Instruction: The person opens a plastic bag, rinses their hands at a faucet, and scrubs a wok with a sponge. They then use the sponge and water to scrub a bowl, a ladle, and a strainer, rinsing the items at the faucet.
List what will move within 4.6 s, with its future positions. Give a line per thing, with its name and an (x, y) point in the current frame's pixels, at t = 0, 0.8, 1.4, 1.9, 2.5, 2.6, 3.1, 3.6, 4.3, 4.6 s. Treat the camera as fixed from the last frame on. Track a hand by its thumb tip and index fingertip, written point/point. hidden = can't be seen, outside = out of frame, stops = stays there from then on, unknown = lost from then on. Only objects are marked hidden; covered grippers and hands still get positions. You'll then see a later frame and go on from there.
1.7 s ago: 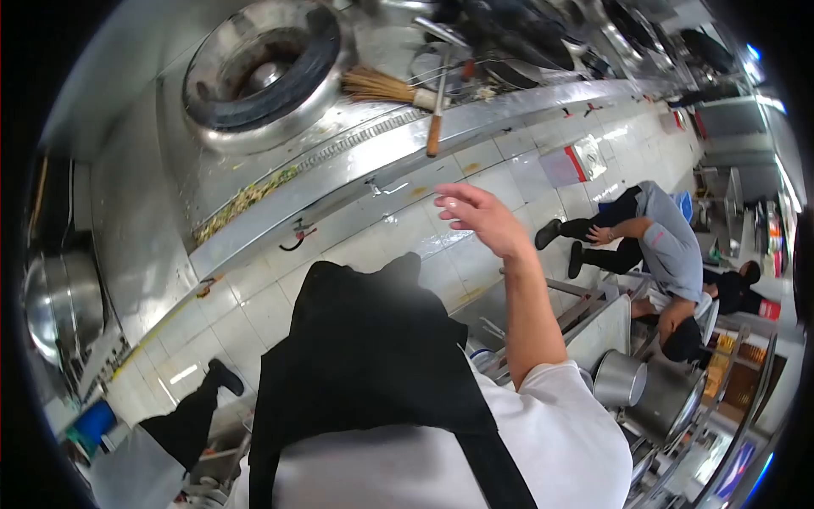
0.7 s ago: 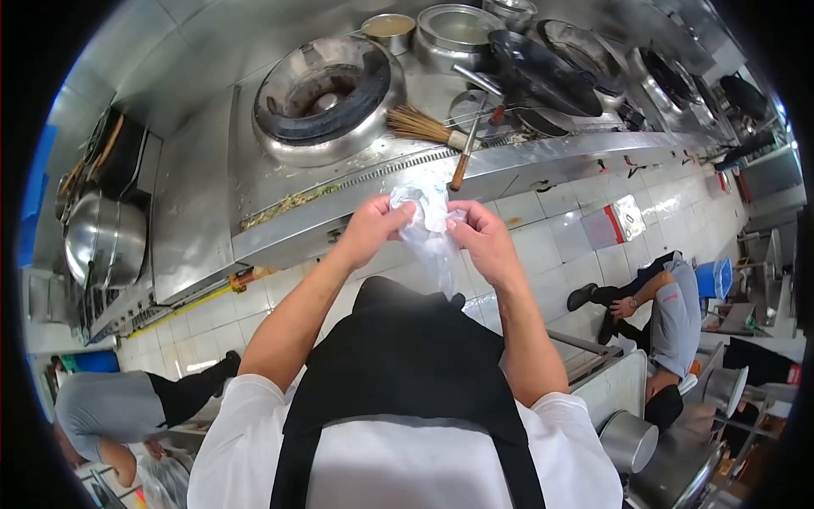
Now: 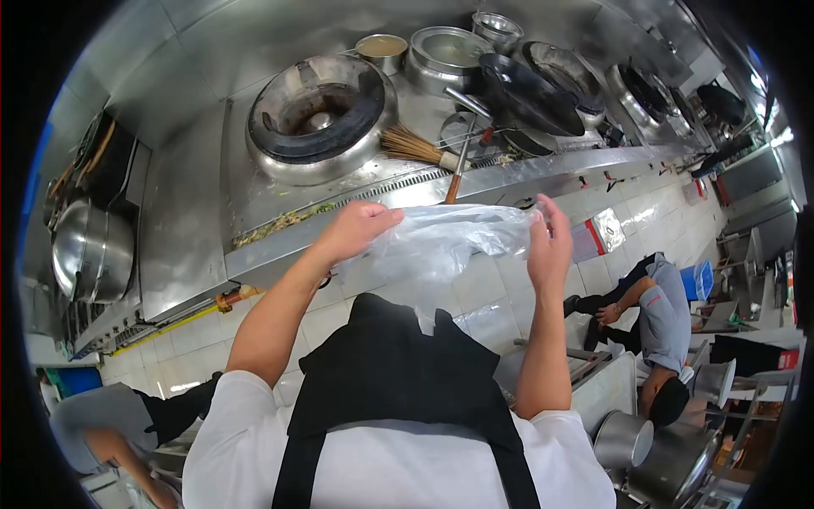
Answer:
clear plastic bag: (439, 241) (402, 226) (412, 226) (399, 240) (435, 177) (433, 181) (552, 211) (469, 297) (429, 292) (416, 274)
left hand: (401, 213)/(379, 231) (407, 231)/(419, 224) (342, 188)/(341, 197) (390, 219)/(372, 233) (365, 191)/(362, 173) (371, 235)/(375, 227) (452, 231)/(468, 215) (444, 272)/(445, 271) (407, 290)/(410, 286) (402, 267)/(401, 269)
right hand: (531, 214)/(531, 205) (426, 227)/(425, 224) (507, 236)/(504, 242) (438, 223)/(445, 190) (486, 220)/(489, 187) (469, 268)/(460, 245) (554, 307)/(570, 288) (491, 312)/(508, 300) (421, 291)/(421, 294) (425, 275)/(424, 276)

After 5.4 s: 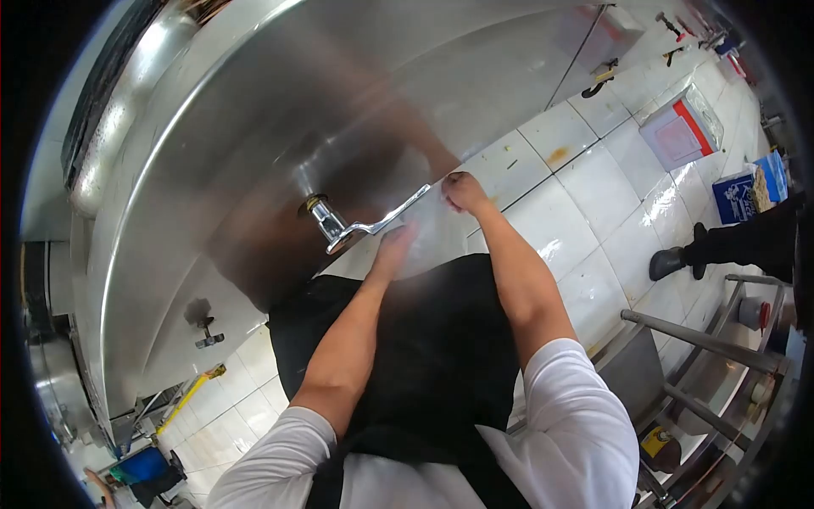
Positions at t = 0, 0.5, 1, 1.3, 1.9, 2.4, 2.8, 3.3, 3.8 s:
clear plastic bag: (430, 238) (410, 230) (409, 235) stops
left hand: (411, 221)/(416, 225) (361, 204)/(363, 203) (354, 199)/(358, 196) (353, 201)/(358, 196) (358, 232)/(356, 229) (363, 225)/(366, 227) (383, 239)/(388, 232) (384, 235)/(386, 233) (370, 228)/(370, 228)
right hand: (443, 179)/(444, 183) (417, 145)/(420, 141) (407, 131)/(411, 129) (428, 167)/(434, 164) (447, 196)/(449, 197) (434, 195)/(434, 203) (432, 200)/(433, 206) (439, 206)/(444, 210) (441, 202)/(441, 200)

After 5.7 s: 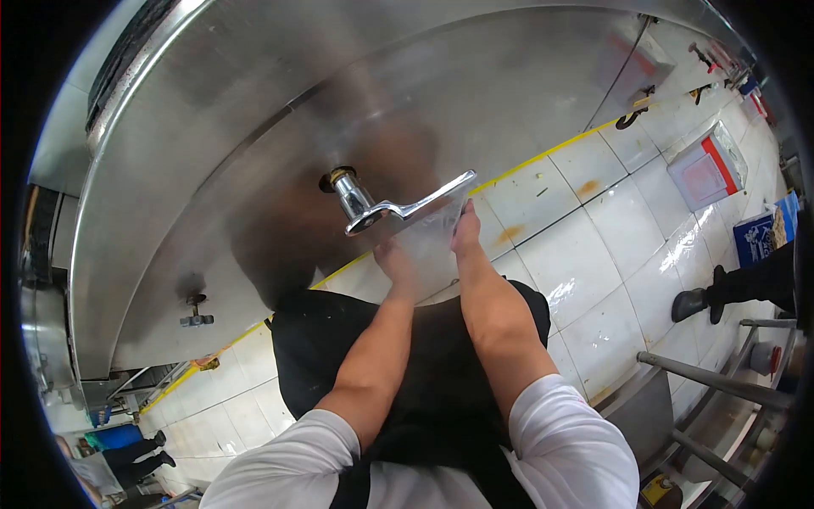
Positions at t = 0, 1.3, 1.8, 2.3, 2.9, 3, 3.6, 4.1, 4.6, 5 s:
clear plastic bag: (426, 247) (431, 239) (443, 241) (450, 348) hidden hidden hidden hidden hidden hidden
left hand: (385, 238)/(385, 230) (401, 219)/(402, 214) (410, 235)/(407, 237) (487, 329)/(474, 305) (104, 119)/(127, 118) (111, 115)/(129, 114) unknown
right hand: (469, 197)/(452, 194) (467, 204)/(452, 209) (476, 181)/(474, 182) (496, 260)/(485, 269) (720, 372)/(697, 371) (792, 218)/(765, 229) unknown

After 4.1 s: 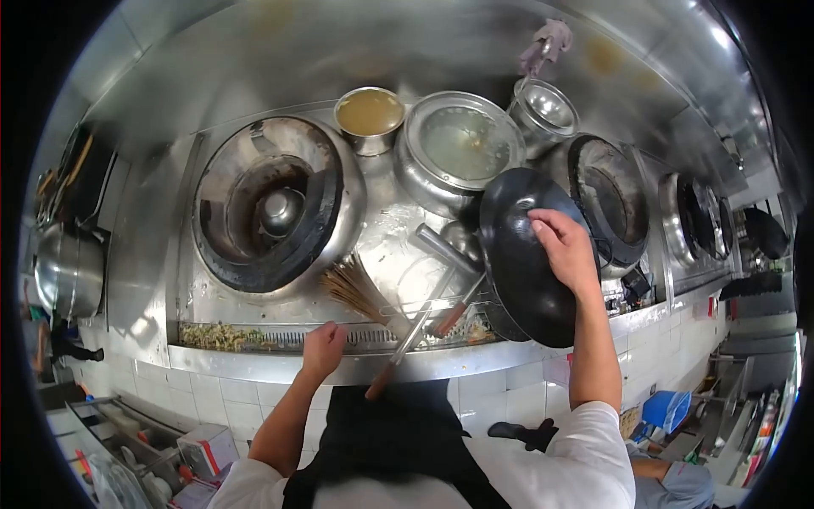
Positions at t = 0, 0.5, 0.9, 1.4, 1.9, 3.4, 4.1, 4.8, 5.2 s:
small steel bowl: (547, 106) (547, 106) (547, 106) (550, 106) (526, 101) (471, 145) stops
green scouring sponge: hidden hidden hidden hidden hidden (537, 209) (507, 268) (479, 235) (492, 268)
left hand: (343, 328)/(334, 338) (326, 339)/(325, 339) (323, 338)/(323, 336) (360, 363)/(358, 360) (384, 356)/(382, 356) (454, 268)/(455, 269) (472, 250)/(470, 247) (472, 246)/(473, 241) (475, 238)/(482, 236)
right hand: (539, 224)/(535, 214) (501, 253)/(497, 242) (547, 223)/(544, 220) (552, 125)/(551, 116) (542, 94)/(532, 93) (538, 203)/(535, 198) (509, 305)/(501, 274) (464, 263)/(469, 230) (482, 283)/(476, 258)

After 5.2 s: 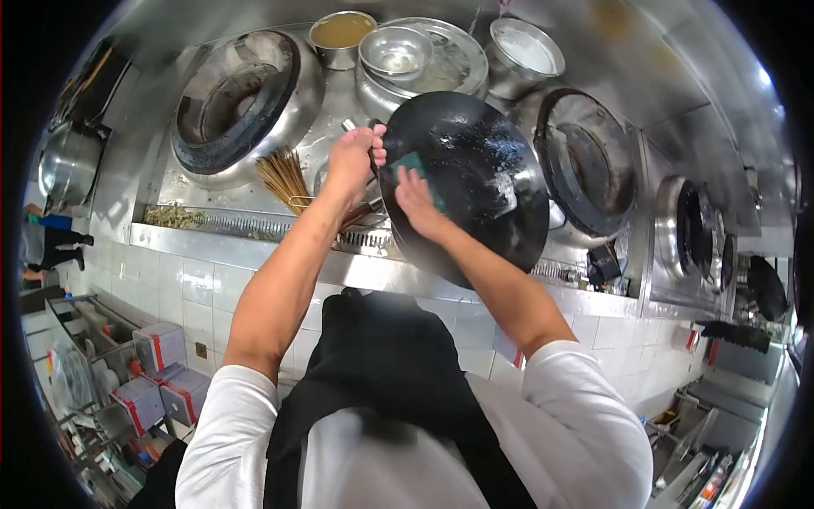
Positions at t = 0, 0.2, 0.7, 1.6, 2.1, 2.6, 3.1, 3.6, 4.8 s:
black wok: (463, 191) (455, 191) (440, 198) (444, 193) (440, 198) (440, 201) (441, 199) (443, 199) (446, 208)
green scouring sponge: (415, 179) (459, 256) (469, 239) (383, 143) (439, 183) (473, 206) (378, 207) (392, 199) (382, 165)
left hand: (372, 126)/(386, 128) (366, 116)/(376, 118) (359, 123)/(369, 126) (356, 131)/(369, 137) (358, 131)/(370, 136) (360, 130)/(374, 136) (357, 133)/(368, 138) (355, 136)/(366, 140) (355, 144)/(367, 149)
right hand: (396, 190)/(402, 168) (455, 275)/(448, 255) (445, 264)/(444, 239) (358, 176)/(373, 140) (405, 197)/(423, 168) (443, 215)/(465, 193) (368, 238)/(368, 207) (375, 232)/(382, 201) (366, 192)/(374, 162)

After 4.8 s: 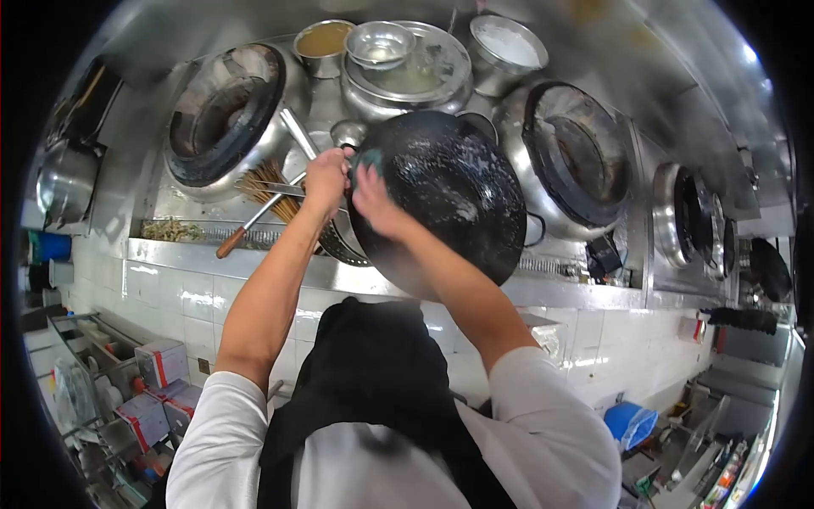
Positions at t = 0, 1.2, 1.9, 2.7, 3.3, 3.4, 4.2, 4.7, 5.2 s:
small steel bowl: (379, 46) (379, 46) (385, 41) (403, 59) (455, 76) (457, 96) (464, 258) (525, 312) (460, 280)
green scouring sponge: (369, 167) (512, 271) hidden hidden hidden hidden (544, 267) stops
left hand: (339, 147)/(352, 151) (340, 145)/(352, 149) (340, 148)/(352, 153) (370, 152)/(364, 135) (403, 175)/(406, 150) (402, 171)/(406, 150) (415, 247)/(419, 214) (468, 285)/(469, 259) (434, 238)/(435, 210)
right hand: (354, 195)/(361, 165) (533, 284)/(520, 277) (402, 44)/(404, 54) (425, 67)/(426, 59) (475, 94)/(469, 84) (481, 112)/(477, 96) (499, 271)/(502, 236) (549, 327)/(559, 296) (484, 294)/(493, 266)

